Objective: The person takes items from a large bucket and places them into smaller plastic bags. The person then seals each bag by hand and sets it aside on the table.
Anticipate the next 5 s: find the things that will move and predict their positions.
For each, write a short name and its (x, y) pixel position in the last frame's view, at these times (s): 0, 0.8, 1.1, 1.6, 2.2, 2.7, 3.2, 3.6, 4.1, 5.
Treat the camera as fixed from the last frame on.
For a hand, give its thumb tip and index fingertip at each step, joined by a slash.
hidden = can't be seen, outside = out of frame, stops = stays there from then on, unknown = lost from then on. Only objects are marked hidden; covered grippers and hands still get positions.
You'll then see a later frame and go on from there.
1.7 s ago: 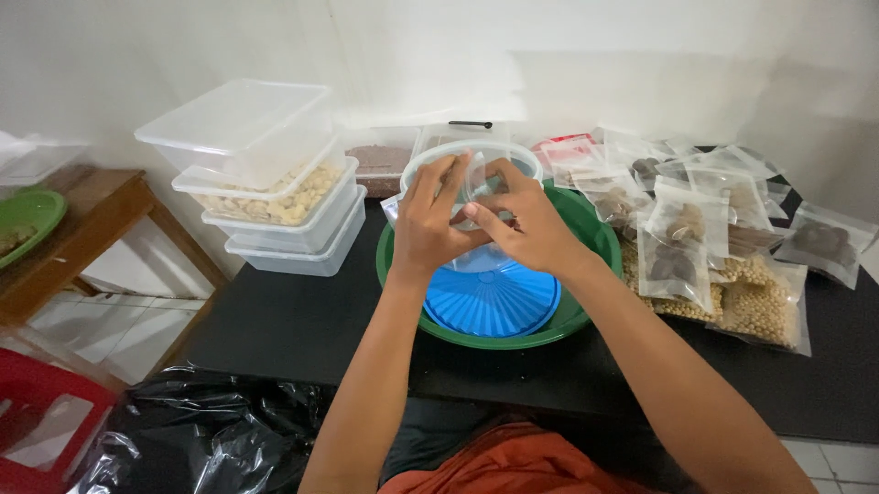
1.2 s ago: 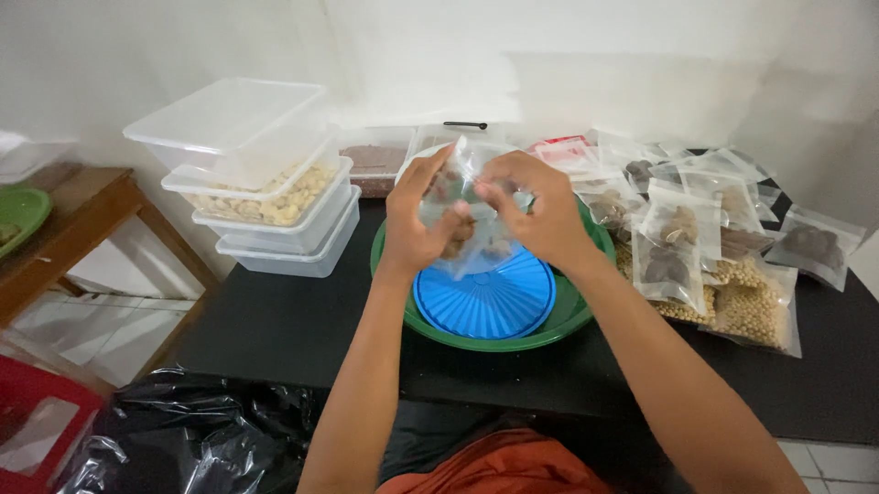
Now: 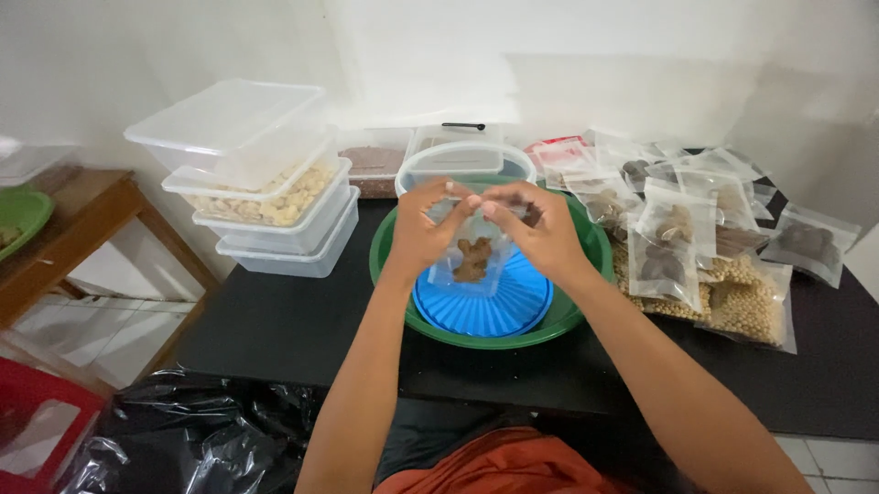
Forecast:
small clear zip bag with ginger: (471, 247) (483, 246) (485, 251) (483, 249) (473, 213) (483, 219) (489, 229) (491, 231) (531, 225) (667, 248)
left hand: (479, 192)/(483, 205) (476, 189)/(476, 206) (491, 195)/(486, 217) (484, 195)/(480, 220) (470, 185)/(466, 187) (486, 196)/(490, 205) (489, 193)/(481, 220) (477, 175)/(487, 191) (491, 167)/(488, 160) (596, 171)/(599, 160)
right hand: (488, 200)/(481, 200) (499, 193)/(503, 217) (497, 195)/(502, 217) (503, 186)/(499, 210) (472, 219)/(479, 230) (497, 195)/(507, 227) (504, 203)/(507, 233) (509, 185)/(490, 203) (535, 170)/(538, 182) (681, 183)/(691, 178)

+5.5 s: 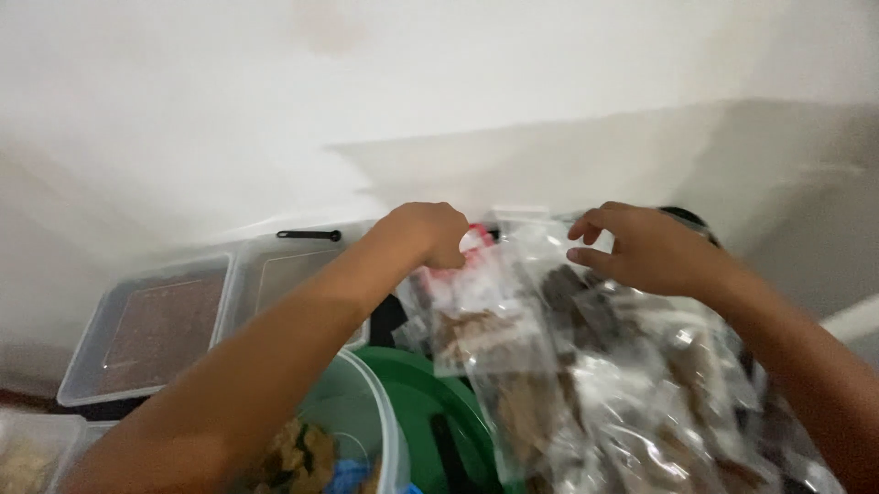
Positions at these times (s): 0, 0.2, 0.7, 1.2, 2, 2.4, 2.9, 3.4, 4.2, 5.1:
small clear zip bag: hidden hidden hidden (452, 261) outside outside outside outside outside outside
red-labeled pack of plastic bags: (464, 258) (477, 252) (481, 287) (462, 274) stops
left hand: (457, 267)/(452, 246) (442, 286)/(442, 254) (454, 310)/(458, 289) (409, 268)/(390, 268) outside outside outside outside outside outside
right hand: (575, 254)/(574, 241) (506, 264)/(507, 249) (488, 295)/(480, 270) (486, 234)/(476, 222) outside outside outside outside outside outside

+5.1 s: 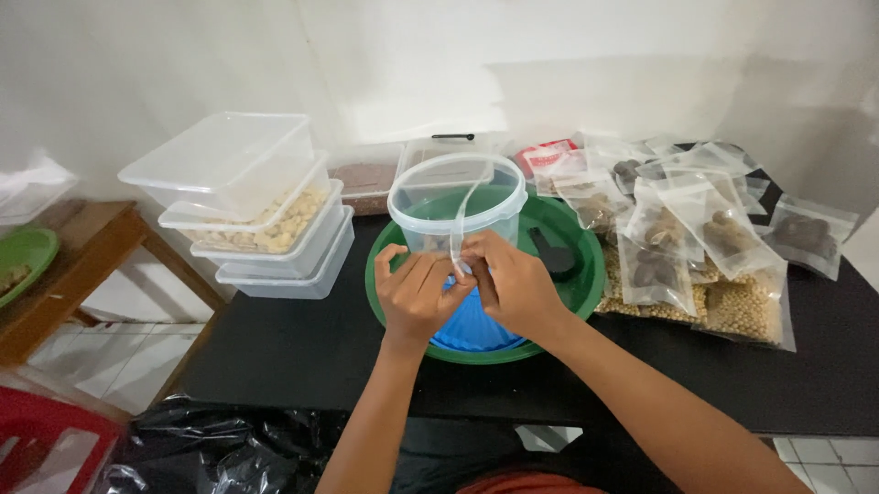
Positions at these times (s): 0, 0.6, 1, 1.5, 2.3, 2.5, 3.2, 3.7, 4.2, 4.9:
small clear zip bag: (467, 224) (444, 204) (454, 209) (419, 233) (454, 252) (449, 267) (460, 278) (447, 265) (442, 277) (414, 278)
left hand: (456, 258)/(453, 273) (453, 265)/(452, 279) (441, 267)/(445, 282) (441, 265)/(445, 286) (433, 293)/(424, 326) (422, 301)/(409, 335) (480, 350)/(467, 228) (473, 319)/(457, 230) (471, 319)/(469, 247) (446, 306)/(454, 248)
right hand: (465, 254)/(472, 261) (457, 263)/(452, 244) (453, 268)/(461, 267) (448, 272)/(461, 272) (445, 306)/(445, 302) (448, 291)/(450, 298) (490, 285)/(484, 294) (469, 266)/(472, 263) (465, 300)/(430, 281) (457, 301)/(445, 290)

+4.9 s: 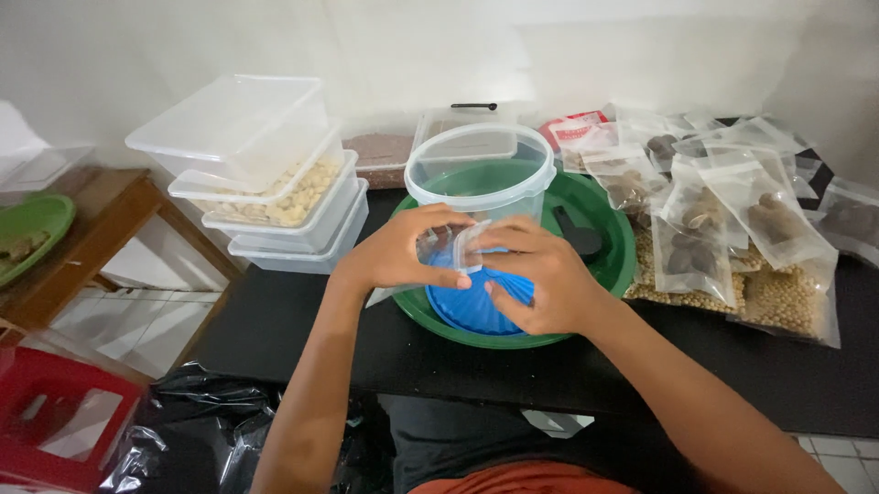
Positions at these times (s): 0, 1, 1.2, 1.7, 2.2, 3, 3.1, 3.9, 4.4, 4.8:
small clear zip bag: (437, 258) (412, 152) (417, 172) (425, 195) (438, 189) (446, 196) (445, 195) (425, 197) (426, 205) (443, 201)
left hand: (470, 289)/(479, 226) (456, 162)/(425, 104) (461, 182)/(413, 127) (467, 202)/(417, 151) (484, 210)/(431, 148) (491, 222)/(444, 152) (488, 219)/(441, 151) (481, 210)/(428, 149) (477, 217)/(444, 162) (483, 217)/(449, 163)
right hand: (483, 283)/(470, 272) (514, 229)/(503, 159) (508, 232)/(508, 199) (513, 228)/(515, 235) (510, 260)/(507, 253) (493, 273)/(495, 253) (487, 284)/(483, 260) (484, 201)/(481, 174) (511, 208)/(498, 180) (517, 209)/(510, 201)

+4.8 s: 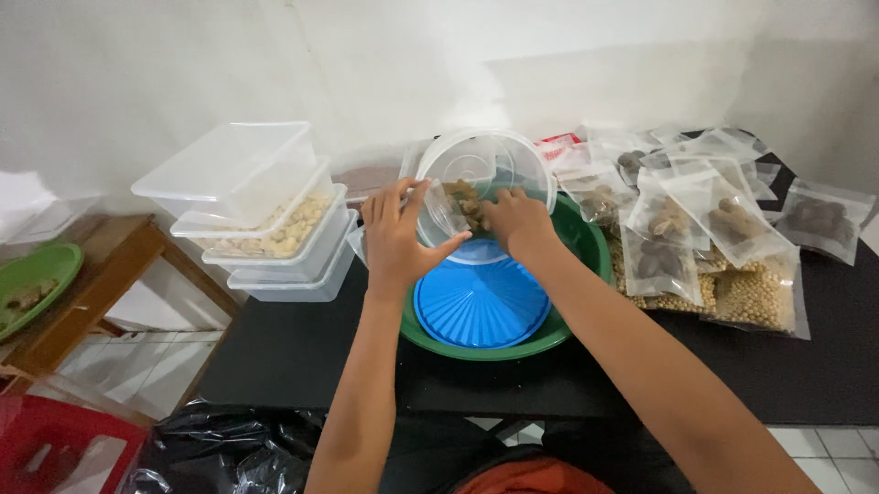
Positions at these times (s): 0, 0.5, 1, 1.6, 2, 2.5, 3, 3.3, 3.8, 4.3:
small clear zip bag: (426, 220) (419, 221) (419, 223) (419, 224) (417, 223) (408, 228) (453, 221) (461, 252) (455, 259) (449, 252)
knobby piece of ginger: (474, 209) (472, 198) (468, 196) (455, 211) (442, 215) (427, 223) (456, 227) (468, 258) (456, 268) (446, 265)
left hand: (465, 232)/(429, 184) (464, 233)/(441, 183) (463, 232)/(442, 185) (466, 228)/(445, 187) (460, 230)/(440, 186) (464, 226)/(442, 191) (421, 206)/(405, 179) (456, 228)/(451, 239) (448, 219)/(458, 232) (446, 213)/(458, 228)
right hand: (501, 225)/(494, 218) (491, 175)/(485, 180) (486, 173)/(479, 180) (459, 200)/(462, 186) (454, 204)/(457, 198) (438, 240)/(435, 234) (479, 193)/(483, 203) (478, 212)/(484, 222) (447, 221)/(484, 252) (465, 232)/(472, 247)

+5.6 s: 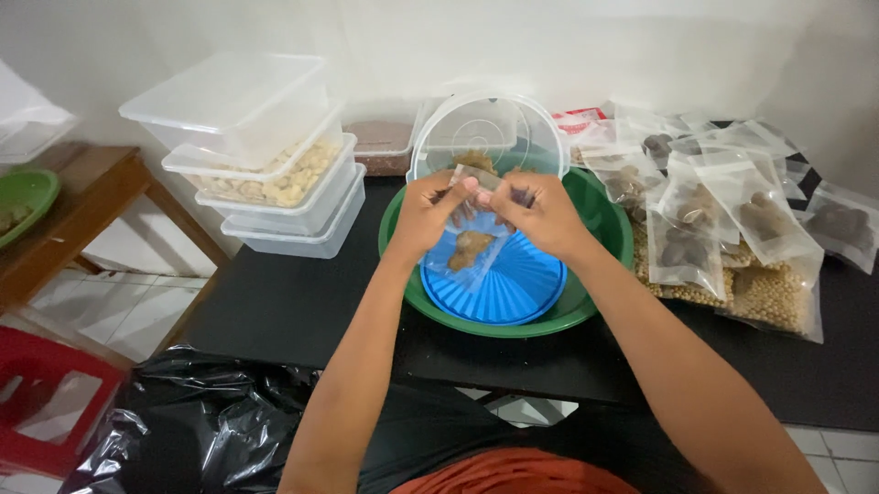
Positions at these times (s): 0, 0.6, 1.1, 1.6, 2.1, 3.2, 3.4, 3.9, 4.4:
small clear zip bag: (470, 231) (467, 233) (461, 201) (479, 189) (480, 186) (648, 173) (643, 192) (621, 211) (621, 211)
knobby piece of ginger: (468, 247) (467, 248) (465, 218) (480, 209) (480, 210) (655, 164) (650, 180) (631, 191) (631, 191)
left hand: (471, 180)/(475, 194) (474, 180)/(475, 194) (430, 155)/(444, 159) (477, 182)/(476, 189) (479, 170)/(474, 189) (652, 183)/(645, 154) (635, 191)/(635, 160) (633, 75)/(627, 67) (570, 141)/(590, 135)
right hand: (483, 193)/(492, 217) (489, 189)/(492, 214) (467, 211)/(468, 203) (494, 178)/(490, 204) (491, 179)/(490, 200) (658, 132)/(663, 118) (658, 153)/(671, 148) (665, 104)/(676, 115) (608, 118)/(609, 123)

